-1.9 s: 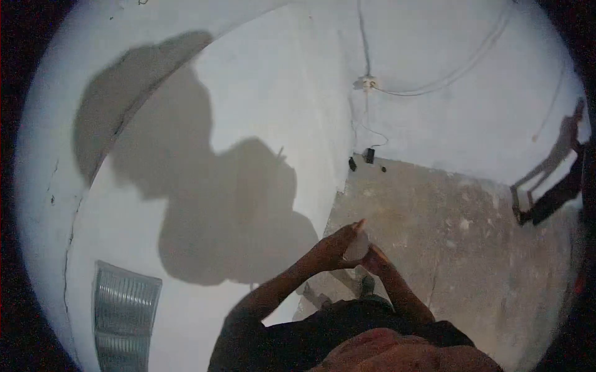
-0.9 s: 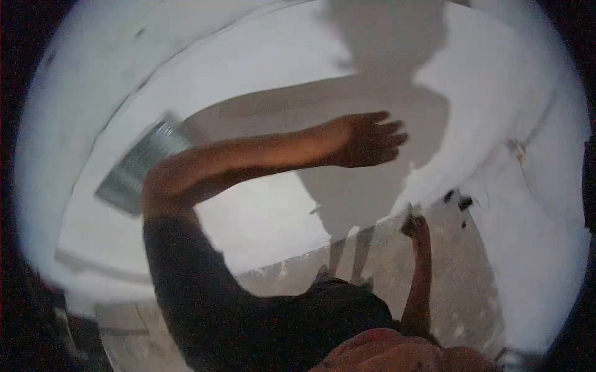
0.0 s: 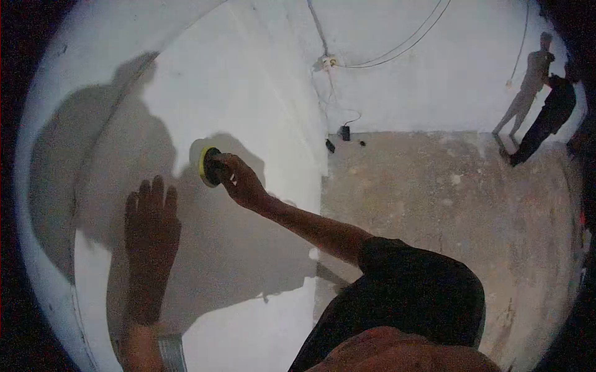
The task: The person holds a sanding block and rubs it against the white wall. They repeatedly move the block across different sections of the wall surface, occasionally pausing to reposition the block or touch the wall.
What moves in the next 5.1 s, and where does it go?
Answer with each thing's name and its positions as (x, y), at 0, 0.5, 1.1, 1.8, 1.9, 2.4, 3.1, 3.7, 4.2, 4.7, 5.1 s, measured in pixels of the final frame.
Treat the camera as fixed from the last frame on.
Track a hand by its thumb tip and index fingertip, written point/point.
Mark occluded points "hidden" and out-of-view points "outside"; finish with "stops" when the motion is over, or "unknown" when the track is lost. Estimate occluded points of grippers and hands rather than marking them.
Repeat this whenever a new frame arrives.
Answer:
round yellow and black sanding pad: (211, 166) (195, 181) (192, 166) (190, 197) (191, 189) (194, 216) (204, 205) (212, 194) (201, 216) (209, 189) (206, 214)
left hand: (172, 217)/(169, 190) (163, 221)/(162, 197) (168, 227)/(163, 197) (162, 232)/(154, 200) (164, 235)/(155, 201) (163, 235)/(154, 198) (163, 239)/(154, 209) (163, 240)/(158, 219) (177, 241)/(168, 217) (189, 252)/(179, 219) (196, 255)/(182, 213)
right hand: (221, 172)/(221, 158) (208, 190)/(201, 175) (198, 170)/(198, 155) (196, 196)/(196, 181) (197, 201)/(195, 186) (201, 215)/(202, 204) (206, 205)/(212, 194) (212, 204)/(218, 197) (206, 215)/(210, 205) (208, 194)/(217, 187) (211, 223)/(211, 210)

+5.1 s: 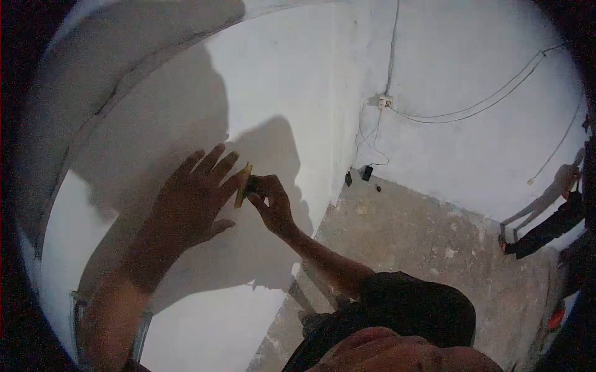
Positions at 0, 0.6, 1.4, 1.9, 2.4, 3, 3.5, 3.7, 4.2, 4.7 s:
round yellow and black sanding pad: (245, 185) (246, 220) (248, 222) (263, 217) (253, 199) (259, 169) (238, 173) (240, 162) (253, 118) (237, 72)
left hand: (228, 222)/(242, 171) (244, 247)/(273, 179) (241, 249)/(277, 188) (252, 238)/(294, 219) (257, 230)/(278, 214) (209, 215)/(227, 168) (209, 211)/(224, 161) (209, 209)/(231, 156) (212, 204)/(231, 150) (211, 203)/(222, 157)
right hand: (247, 197)/(252, 184) (251, 223)/(251, 203) (266, 204)/(259, 217) (271, 216)/(256, 217) (275, 208)/(255, 206) (275, 169)/(270, 178) (241, 179)/(252, 174) (234, 172)/(243, 161) (247, 124)/(257, 134) (235, 84)/(255, 81)

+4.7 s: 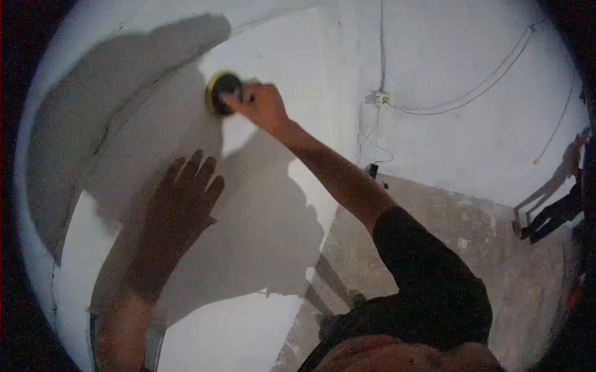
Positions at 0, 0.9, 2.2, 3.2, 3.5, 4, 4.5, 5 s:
round yellow and black sanding pad: (224, 94) (172, 121) (237, 150) (275, 190) (273, 181) (254, 163) (257, 148) (303, 231)
left hand: (212, 221)/(217, 178) (222, 231)/(223, 187) (219, 203)/(228, 165) (215, 209)/(219, 170) (215, 211)/(218, 174) (211, 196)/(206, 182) (227, 195)/(226, 159) (305, 178)/(316, 146)
right hand: (224, 106)/(243, 100) (170, 136)/(194, 115) (240, 157)/(258, 157) (269, 204)/(274, 198) (266, 196)/(272, 189) (252, 167)/(257, 164) (255, 161)/(255, 155) (304, 239)/(305, 231)

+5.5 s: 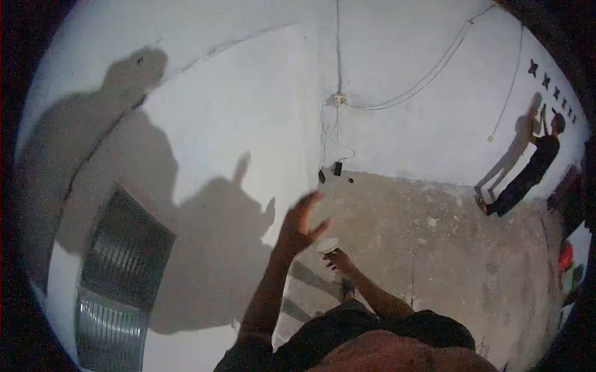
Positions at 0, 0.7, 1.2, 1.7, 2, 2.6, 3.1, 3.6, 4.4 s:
round yellow and black sanding pad: (328, 246) (277, 301) (288, 314) (297, 313) (308, 316) (340, 298) (369, 263) (359, 258) hidden
left hand: (328, 226)/(317, 200) (288, 319)/(268, 286) (296, 330)/(268, 298) (302, 329)/(276, 299) (311, 329)/(288, 298) (339, 310)/(326, 281) (369, 273)/(363, 251) (363, 267)/(350, 251) (334, 259)/(326, 245)
right hand: (325, 255)/(325, 252) (290, 307)/(285, 295) (301, 311)/(302, 314) (307, 311)/(307, 315) (319, 314)/(325, 319) (350, 299)/(353, 305) (379, 261)/(378, 270) (389, 221)/(386, 209) (314, 234)/(296, 218)

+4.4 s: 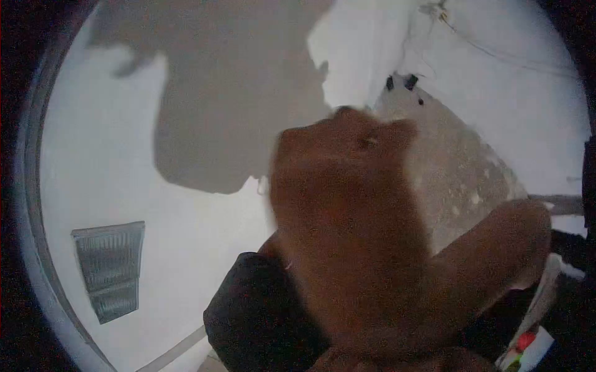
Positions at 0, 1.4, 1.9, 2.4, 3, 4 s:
round yellow and black sanding pad: hidden (299, 19) (300, 15) (279, 16) outside outside
left hand: (354, 215)/(354, 190) (319, 72)/(293, 28) (313, 86)/(298, 54) (332, 111)/(324, 87) (336, 96)/(321, 70) (337, 108)/(325, 82)
right hand: (305, 250)/(281, 214) (292, 35)/(313, 17) (297, 22)/(316, 12) (273, 22)/(303, 5) outside outside

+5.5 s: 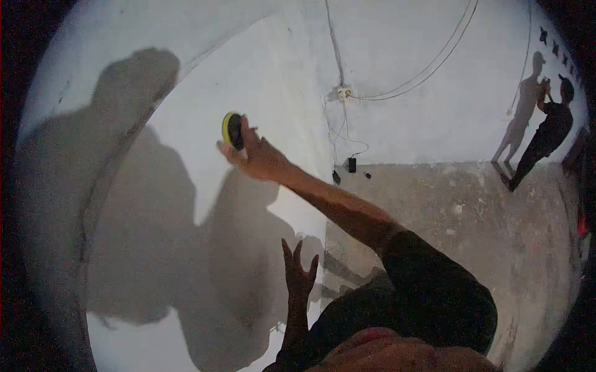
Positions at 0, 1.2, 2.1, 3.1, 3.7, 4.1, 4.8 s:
round yellow and black sanding pad: (234, 131) hidden (285, 177) (288, 143) (262, 56) (228, 95) (233, 109)
left hand: (318, 257)/(301, 243) (319, 204)/(305, 179) (314, 161)/(293, 139) (324, 151)/(293, 135) (346, 218)/(332, 204) (336, 246)/(323, 234) (354, 251)/(343, 236)
right hand: (224, 151)/(248, 118) (268, 217)/(273, 189) (274, 186)/(276, 175) (274, 151)/(273, 137) (251, 65)/(266, 50) (221, 112)/(241, 77) (224, 144)/(244, 92)

